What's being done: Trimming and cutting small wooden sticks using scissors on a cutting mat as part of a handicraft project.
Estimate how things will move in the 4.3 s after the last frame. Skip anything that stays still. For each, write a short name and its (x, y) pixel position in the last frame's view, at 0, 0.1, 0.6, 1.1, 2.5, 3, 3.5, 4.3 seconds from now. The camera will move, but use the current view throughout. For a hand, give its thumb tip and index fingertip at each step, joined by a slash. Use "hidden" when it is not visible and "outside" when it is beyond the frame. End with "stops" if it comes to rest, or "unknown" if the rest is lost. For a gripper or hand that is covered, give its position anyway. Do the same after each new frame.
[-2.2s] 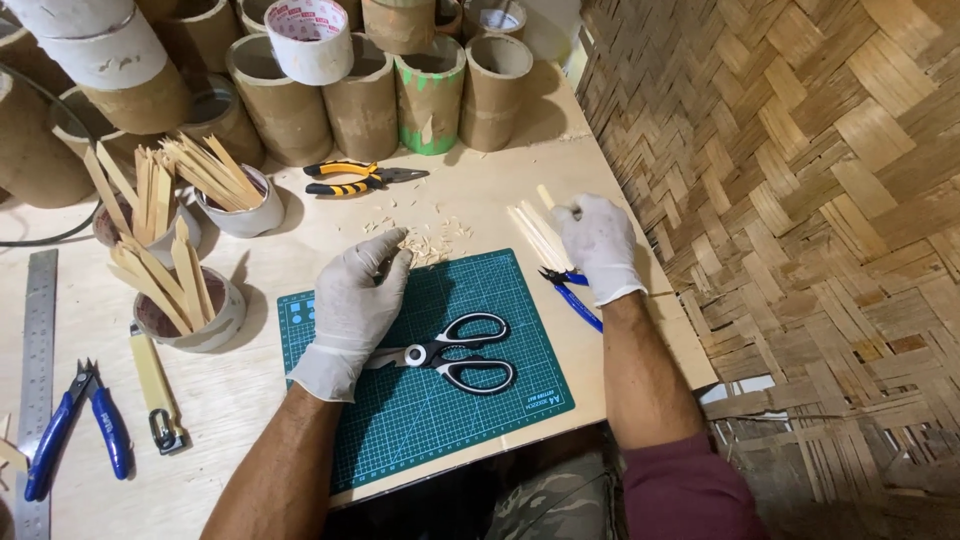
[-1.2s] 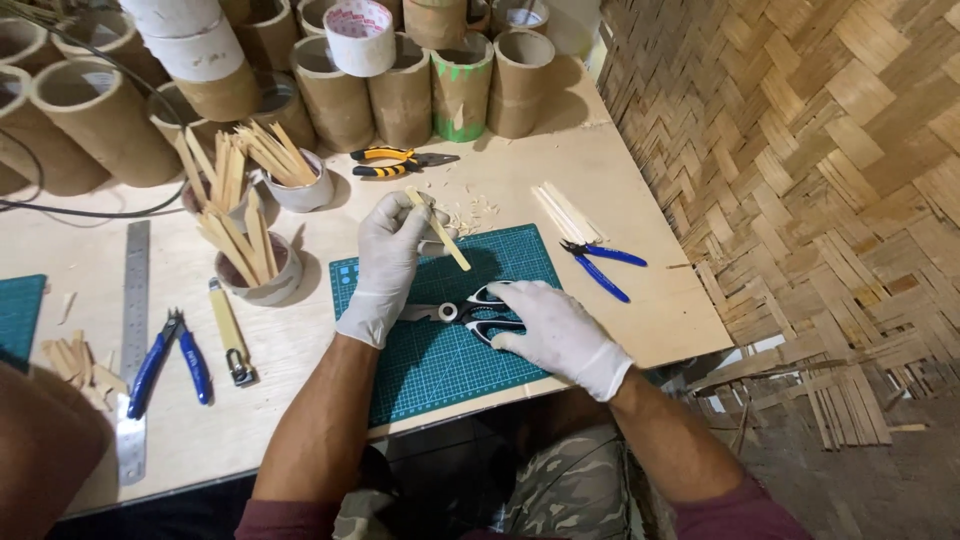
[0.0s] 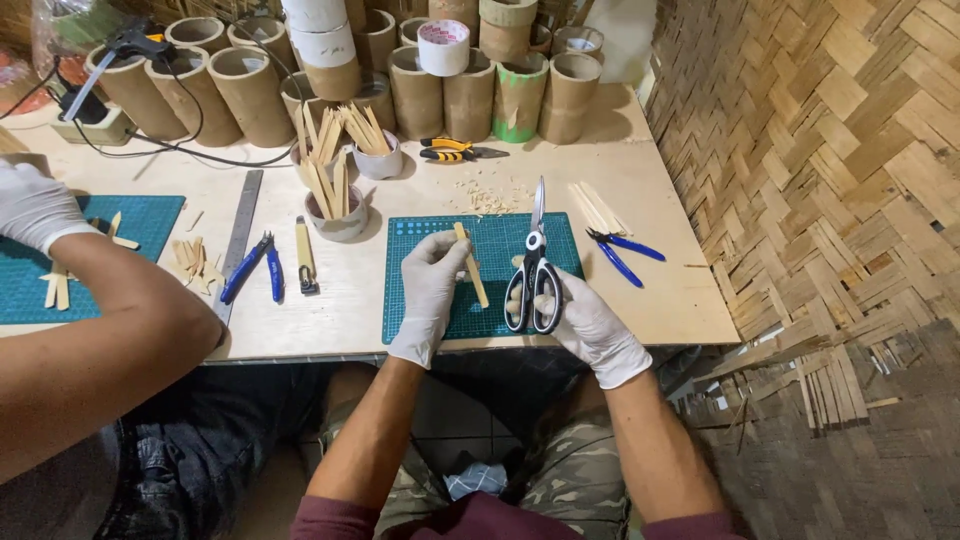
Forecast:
black and white scissors: (535, 255) (536, 251) (540, 235) (533, 225) (500, 281) (496, 280) (500, 270) (505, 245)
flat wooden craft stick: (473, 266) (470, 264) (471, 253) (511, 272) (468, 278) (471, 279) (475, 267) (487, 245)
left hand: (471, 240)/(466, 236) (467, 241)/(461, 236) (452, 242)/(444, 247) (511, 283)/(512, 264) (469, 253)/(467, 246) (471, 253)/(469, 247) (467, 239)/(474, 242) (486, 222)/(489, 224)
right hand: (527, 301)/(521, 270) (524, 299)/(524, 258) (503, 262)/(525, 235) (521, 256)/(521, 212) (487, 304)/(485, 287) (486, 309)/(481, 288) (487, 300)/(486, 276) (491, 270)/(492, 254)

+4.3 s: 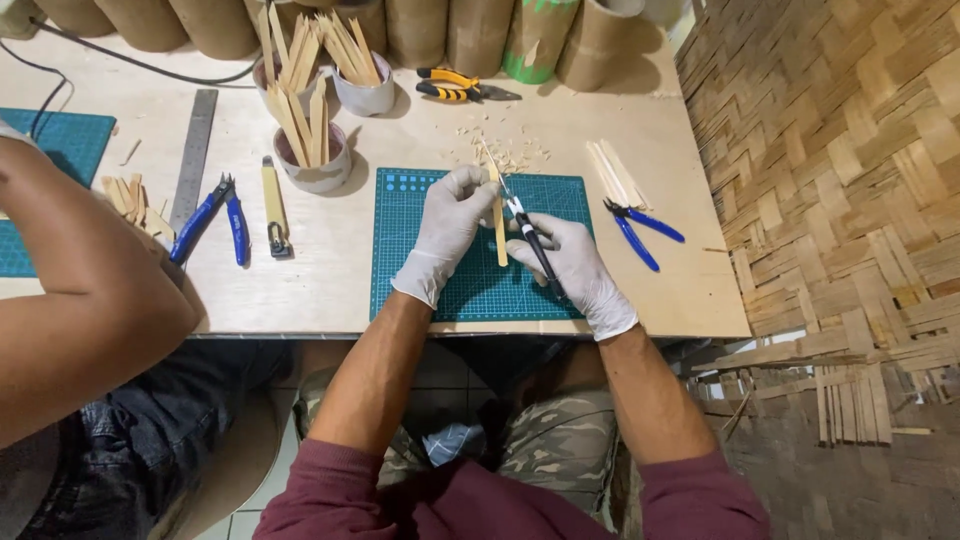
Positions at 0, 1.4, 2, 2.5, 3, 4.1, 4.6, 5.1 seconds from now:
flat wooden craft stick: (498, 214) (494, 225) (474, 207) (493, 213) (493, 216) (489, 215) (494, 223) (493, 224)
left hand: (500, 188)/(502, 190) (494, 197)/(495, 198) (472, 166)/(472, 173) (501, 181)/(491, 181) (499, 186)/(490, 184) (489, 179)/(489, 184) (493, 184)/(493, 193) (493, 189)/(492, 195)

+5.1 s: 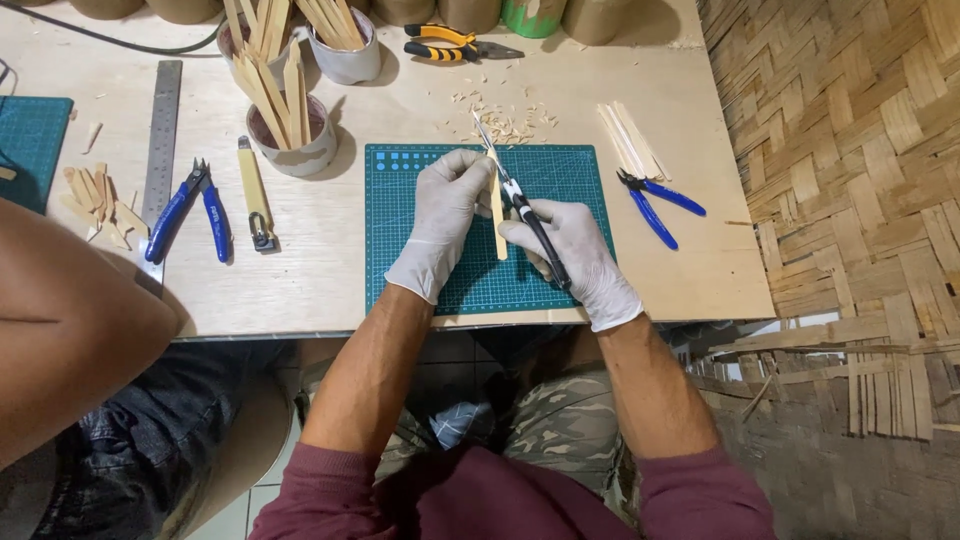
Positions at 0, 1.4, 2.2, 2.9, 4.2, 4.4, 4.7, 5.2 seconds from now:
black and white scissors: (518, 199) (572, 181) (562, 183) (524, 199) (511, 198) stops
flat wooden craft stick: (497, 206) (488, 166) (484, 192) (488, 187) (485, 190) (484, 189) (483, 188) (489, 195)
left hand: (496, 166)/(495, 173) (506, 163)/(500, 153) (500, 168)/(496, 144) (501, 160)/(492, 138) (492, 159)/(483, 138) (491, 156)/(483, 138) (490, 155)/(481, 140) (497, 164)/(491, 153)
right hand: (500, 230)/(507, 230) (542, 207)/(551, 179) (537, 209)/(535, 191) (508, 229)/(505, 208) (487, 230)/(490, 210) (486, 233)/(491, 211) (486, 231)/(492, 215) (489, 224)/(494, 216)

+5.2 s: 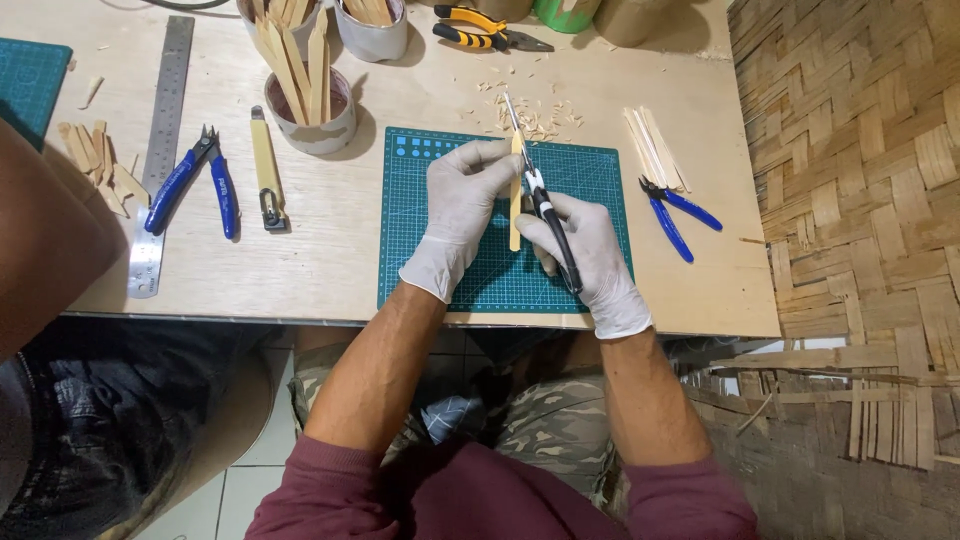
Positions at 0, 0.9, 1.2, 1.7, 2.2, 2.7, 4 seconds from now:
black and white scissors: (538, 193) (536, 193) (547, 185) (606, 188) (610, 186) (604, 184) (682, 120)
flat wooden craft stick: (516, 192) (514, 197) (512, 188) (516, 165) (437, 114) hidden hidden
left hand: (528, 160)/(522, 149) (522, 165)/(516, 154) (519, 161)/(513, 147) (528, 155)/(522, 146) (422, 89)/(420, 67) (288, 53)/(269, 24) (520, 118)/(529, 51)
right hand: (515, 222)/(518, 213) (513, 223)/(527, 234) (516, 207)/(524, 207) (572, 209)/(578, 184) (577, 208)/(588, 183) (571, 205)/(584, 180) (677, 139)/(684, 131)

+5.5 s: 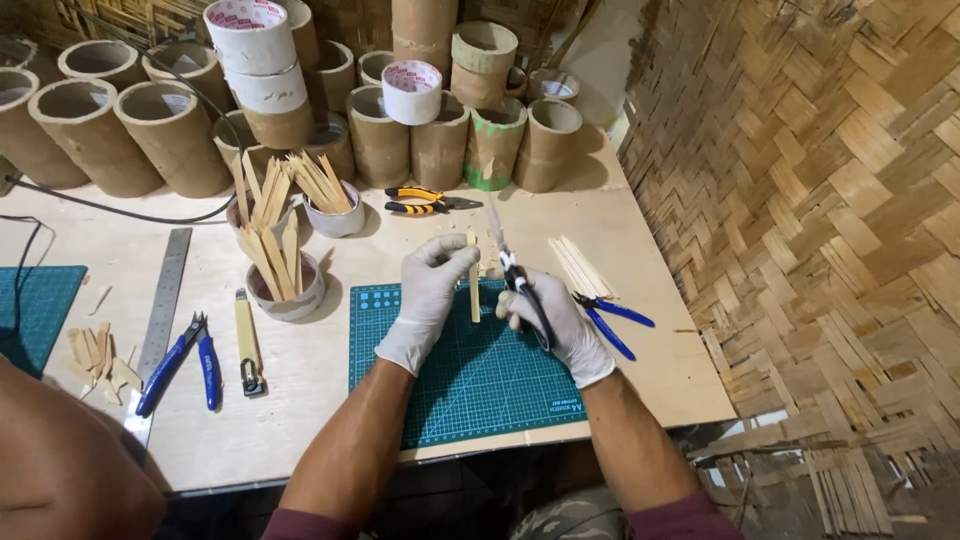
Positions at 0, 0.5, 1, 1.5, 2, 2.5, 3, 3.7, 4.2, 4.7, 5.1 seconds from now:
black and white scissors: (513, 272) (499, 282) (497, 281) (496, 284) (499, 282) stops
flat wooden craft stick: (474, 278) (470, 274) (471, 276) (472, 280) (479, 287) (480, 287) (479, 288) (487, 296) (479, 290) (466, 275) (477, 277)
left hand: (479, 249)/(469, 242) (477, 247)/(467, 238) (477, 247)/(468, 241) (469, 242)/(469, 244) (482, 249)/(481, 252) (482, 251)/(483, 253) (482, 251)/(483, 253) (487, 262)/(489, 264) (472, 255)/(473, 256) (473, 247)/(468, 237) (485, 249)/(473, 242)
right hand: (493, 295)/(499, 289) (485, 311)/(485, 285) (484, 313)/(485, 288) (479, 315)/(481, 291) (483, 312)/(484, 292) (483, 308)/(485, 286) (479, 307)/(486, 284) (480, 305)/(486, 297) (477, 295)/(486, 291) (487, 295)/(486, 282) (483, 302)/(484, 292)

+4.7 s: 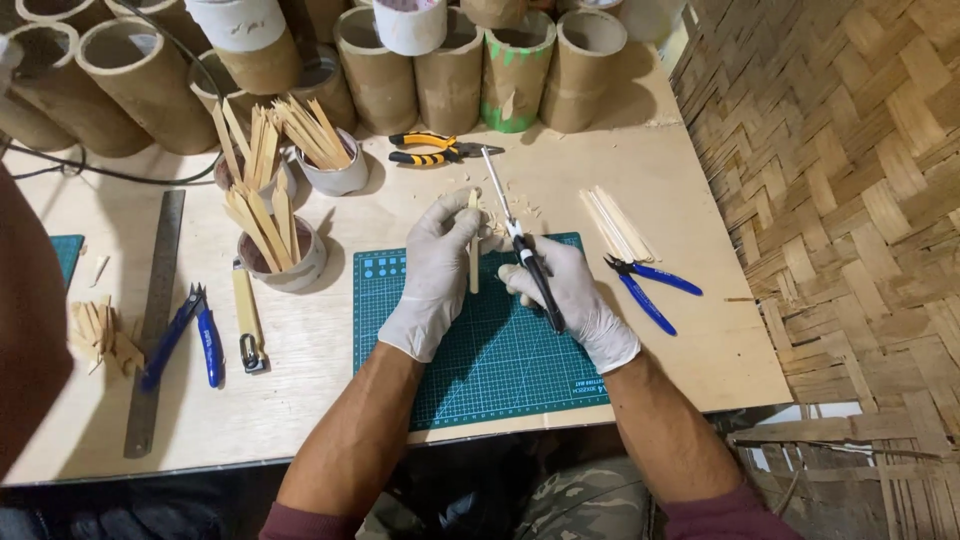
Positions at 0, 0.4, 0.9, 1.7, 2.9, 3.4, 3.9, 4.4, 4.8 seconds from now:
black and white scissors: (519, 241) (513, 246) (510, 249) (512, 249) (512, 252) (509, 246) (527, 223) (540, 218) (529, 223)
flat wooden craft stick: (474, 243) (487, 245) (484, 246) (488, 248) (492, 262) (485, 255) (477, 226) (466, 220) (418, 218)
left hand: (482, 211)/(476, 197) (495, 212)/(483, 203) (495, 211)/(481, 200) (492, 210)/(486, 208) (496, 222)/(491, 224) (488, 217)/(484, 213) (483, 214)/(474, 191) (469, 211)/(468, 202) (407, 194)/(407, 185)
right hand: (497, 269)/(498, 251) (492, 277)/(495, 264) (489, 278)/(497, 256) (487, 280)/(492, 249) (490, 280)/(498, 271) (482, 274)/(493, 264) (499, 244)/(511, 227) (509, 234)/(525, 212) (506, 248)/(525, 237)

